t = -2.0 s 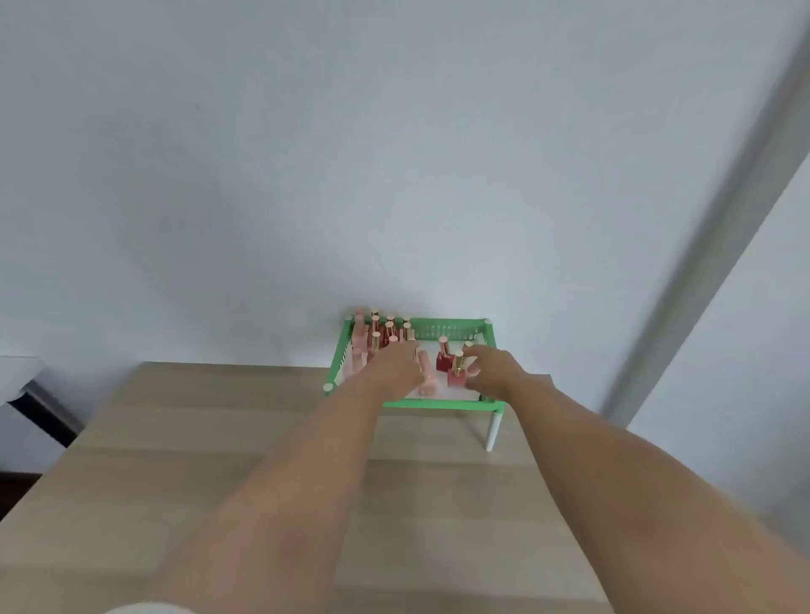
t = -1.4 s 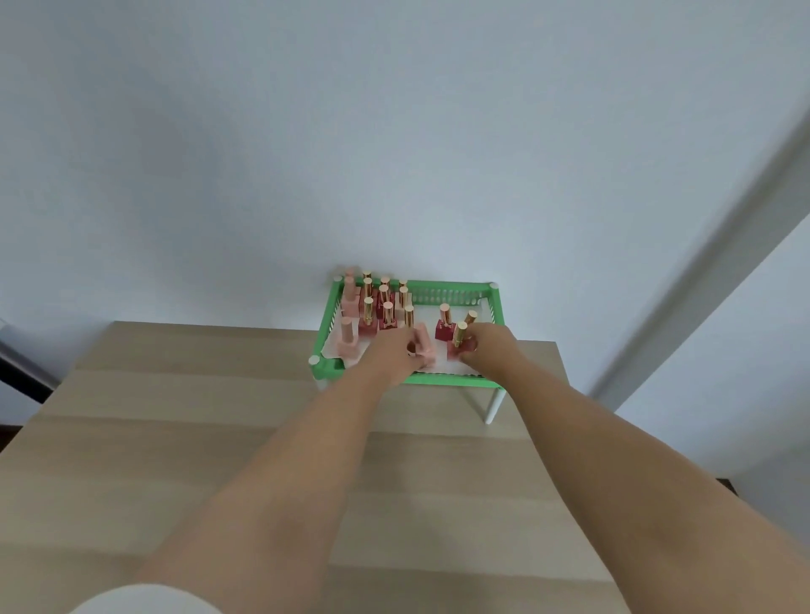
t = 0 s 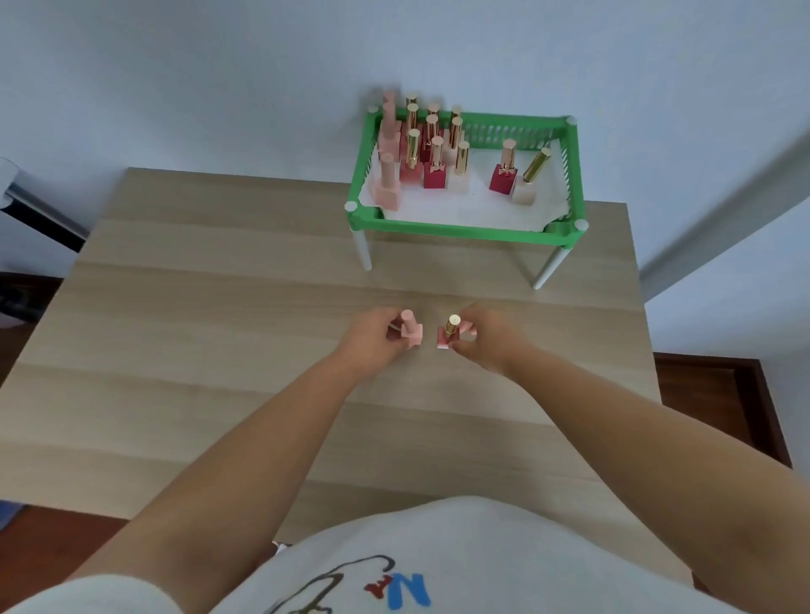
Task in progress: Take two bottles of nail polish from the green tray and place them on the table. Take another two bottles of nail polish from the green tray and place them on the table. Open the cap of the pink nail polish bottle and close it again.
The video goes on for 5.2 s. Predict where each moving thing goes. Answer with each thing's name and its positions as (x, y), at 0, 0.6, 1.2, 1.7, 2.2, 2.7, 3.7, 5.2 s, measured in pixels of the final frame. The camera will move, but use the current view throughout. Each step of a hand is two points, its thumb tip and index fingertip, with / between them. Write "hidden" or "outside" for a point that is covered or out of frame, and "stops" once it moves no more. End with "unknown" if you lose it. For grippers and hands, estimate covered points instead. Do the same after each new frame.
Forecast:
light pink nail polish bottle: (411, 329) (412, 333) (415, 334) (415, 334) (415, 334) (415, 334) (415, 334) (407, 352)
red nail polish bottle with rose-gold cap: (504, 172) (504, 172) (504, 172) (504, 172) (509, 174) (535, 196) (508, 341) (504, 350)
white nail polish bottle with gold cap: (528, 182) (528, 182) (528, 182) (528, 182) (526, 186) (579, 198) (544, 350) (554, 347)
left hand: (410, 342)/(409, 338) (404, 347)/(408, 335) (435, 272)/(435, 247) (501, 187)/(496, 147) (505, 186)/(508, 175) (538, 212)/(536, 188) (495, 351)/(507, 345) (412, 359)/(408, 344)
right hand: (454, 345)/(453, 337) (445, 345)/(447, 333) (505, 315)/(481, 292) (556, 193)/(558, 152) (528, 192)/(532, 182) (582, 205)/(592, 192) (548, 357)/(548, 346) (412, 335)/(405, 327)

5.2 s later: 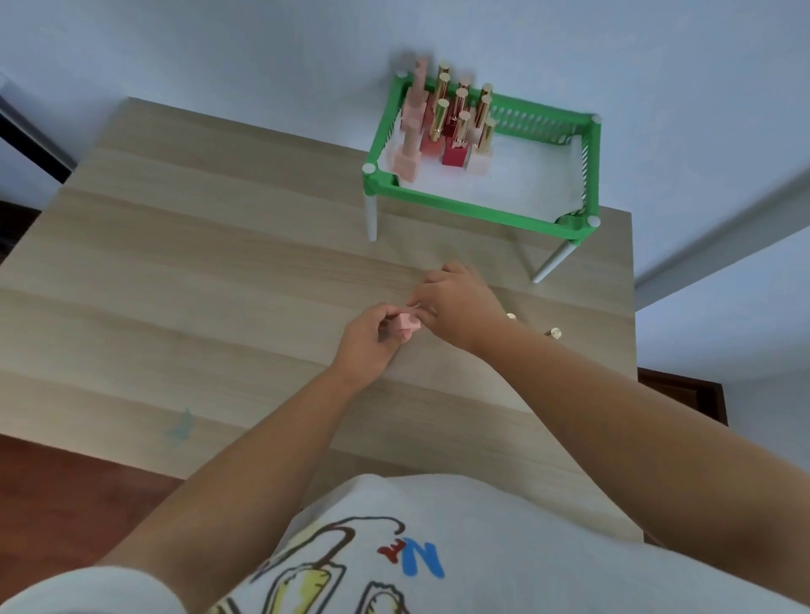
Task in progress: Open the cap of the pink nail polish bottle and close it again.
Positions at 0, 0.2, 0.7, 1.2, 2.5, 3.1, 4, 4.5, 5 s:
light pink nail polish bottle: (405, 324) (405, 326) (430, 341) (437, 353) (444, 353) (451, 359) (448, 360) (450, 358) (453, 363)
left hand: (408, 333)/(405, 318) (407, 335)/(407, 314) (427, 350)/(430, 321) (438, 363)/(444, 333) (445, 364)/(454, 336) (452, 369)/(462, 340) stops
right hand: (413, 307)/(407, 299) (433, 321)/(426, 310) (478, 342)/(469, 329) (483, 352)/(478, 350) (492, 363)/(484, 349) (490, 367)/(484, 353) (481, 373)/(477, 348) (483, 371)/(482, 340) (486, 371)/(479, 352)

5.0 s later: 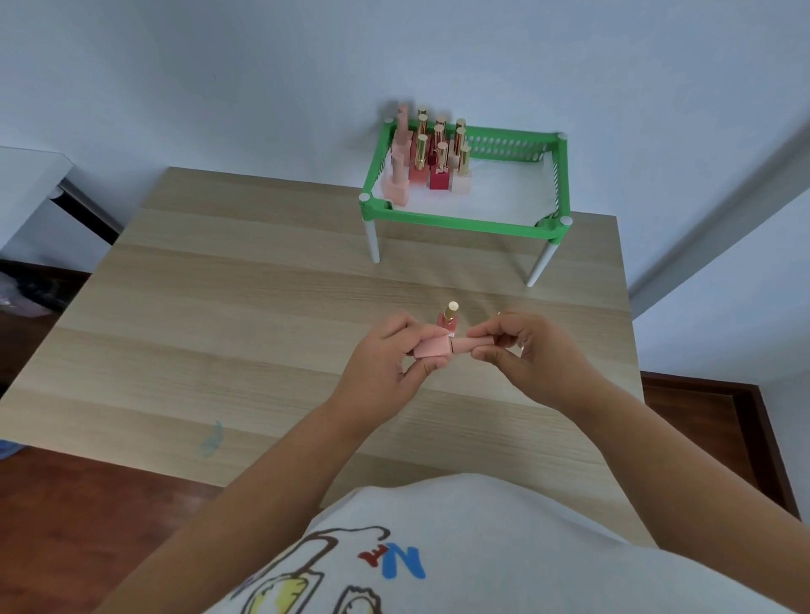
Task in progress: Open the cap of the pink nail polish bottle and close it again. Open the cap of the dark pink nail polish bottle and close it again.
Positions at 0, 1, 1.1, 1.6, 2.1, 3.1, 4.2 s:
light pink nail polish bottle: (442, 346) (398, 317) stops
dark pink nail polish bottle with gold cap: (449, 318) (449, 318) (449, 318) (441, 327) (433, 369) (437, 371) (431, 357)
left hand: (444, 354)/(445, 329) (394, 332)/(395, 316) (396, 330)/(396, 315) (399, 353)/(383, 332) (434, 385)/(432, 363) (433, 376)/(440, 360) (430, 368)/(431, 339)
right hand: (474, 353)/(465, 336) (454, 311)/(447, 296) (453, 312)/(445, 297) (451, 317)/(444, 312) (454, 366)/(444, 357) (481, 364)/(466, 355) (474, 365)/(463, 344)

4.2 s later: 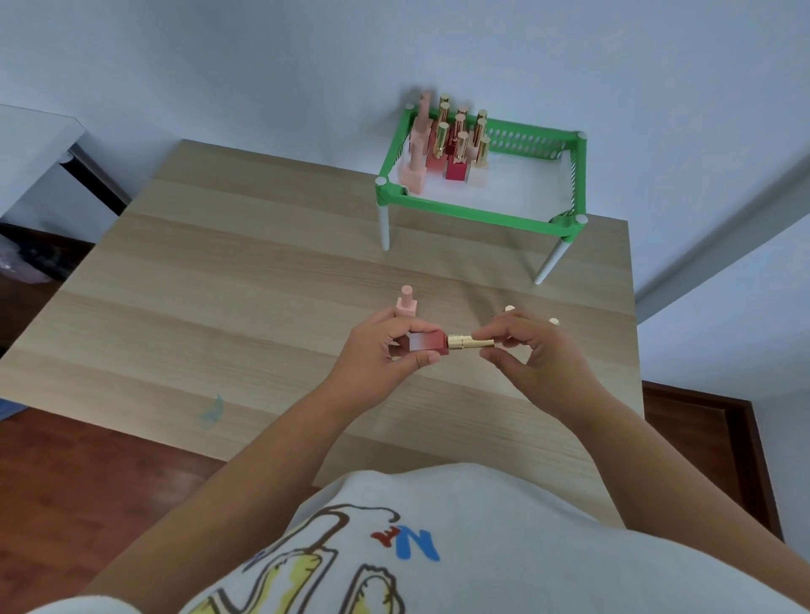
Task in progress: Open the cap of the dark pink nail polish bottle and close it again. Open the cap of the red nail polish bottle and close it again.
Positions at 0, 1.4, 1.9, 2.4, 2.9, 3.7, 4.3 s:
dark pink nail polish bottle with gold cap: (440, 342) (443, 344) (447, 342) (455, 313) (437, 304) (446, 303) (446, 303)
red nail polish bottle with rose-gold cap: (506, 313) (506, 313) (506, 313) hidden hidden (481, 347) (478, 363)
left hand: (437, 354)/(441, 325) (440, 357)/(444, 328) (443, 351)/(446, 326) (429, 375)/(428, 346) (429, 393)/(430, 354) (470, 375)/(459, 342) (472, 372)/(476, 355)
right hand: (482, 354)/(473, 332) (476, 363)/(474, 326) (481, 349)/(474, 337) (463, 306)/(460, 302) (443, 303)/(440, 287) (488, 338)/(480, 332) (516, 368)/(504, 351)

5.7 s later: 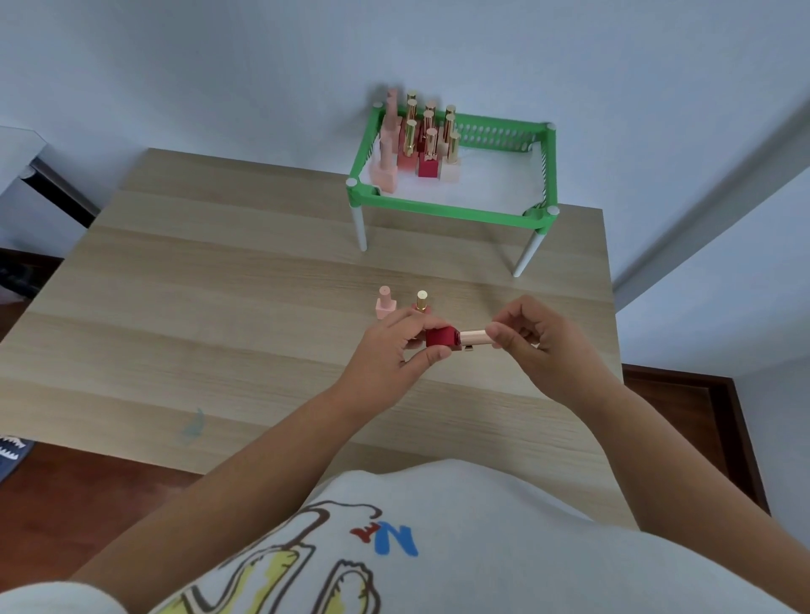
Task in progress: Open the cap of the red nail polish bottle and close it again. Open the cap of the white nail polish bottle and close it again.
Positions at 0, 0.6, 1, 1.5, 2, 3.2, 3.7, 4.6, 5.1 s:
red nail polish bottle with rose-gold cap: (453, 338) (448, 336) (448, 337) (448, 336) (447, 335) (454, 312) stops
left hand: (448, 347)/(451, 325) (446, 344)/(447, 322) (444, 346)/(445, 324) (444, 344)/(446, 322) (443, 343)/(444, 321) (421, 388)/(415, 346) (421, 390)/(415, 346) (466, 390)/(463, 364) (452, 378)/(452, 359)
right hand: (486, 329)/(494, 331) (479, 335)/(478, 326) (476, 340)/(468, 326) (477, 345)/(467, 327) (476, 345)/(468, 325) (455, 305)/(456, 298) (481, 293)/(487, 274) (474, 372)/(470, 360) (493, 369)/(478, 357)

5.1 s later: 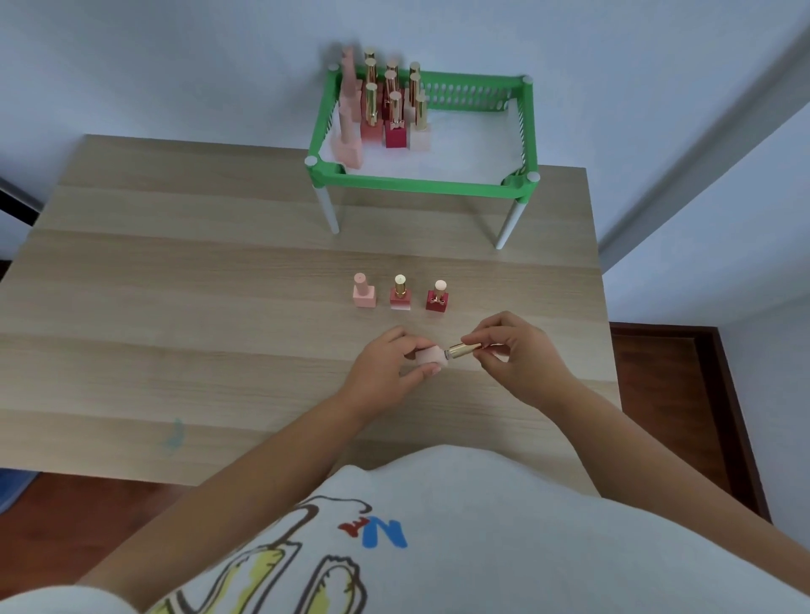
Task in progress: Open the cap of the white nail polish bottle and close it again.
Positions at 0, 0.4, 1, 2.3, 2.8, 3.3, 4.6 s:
white nail polish bottle with gold cap: (440, 354) (438, 341) (440, 343) (442, 345) (444, 344) (445, 345) (451, 334)
left hand: (437, 365)/(436, 345) (437, 352)/(434, 327) (438, 354)/(437, 328) (440, 356)/(440, 329) (443, 354)/(444, 328) (443, 355)/(445, 328) (447, 345)/(443, 318)
right hand: (479, 353)/(463, 342) (474, 338)/(468, 328) (476, 350)/(467, 328) (472, 352)/(461, 336) (469, 357)/(461, 341) (464, 364)/(460, 337) (467, 344)/(464, 326)

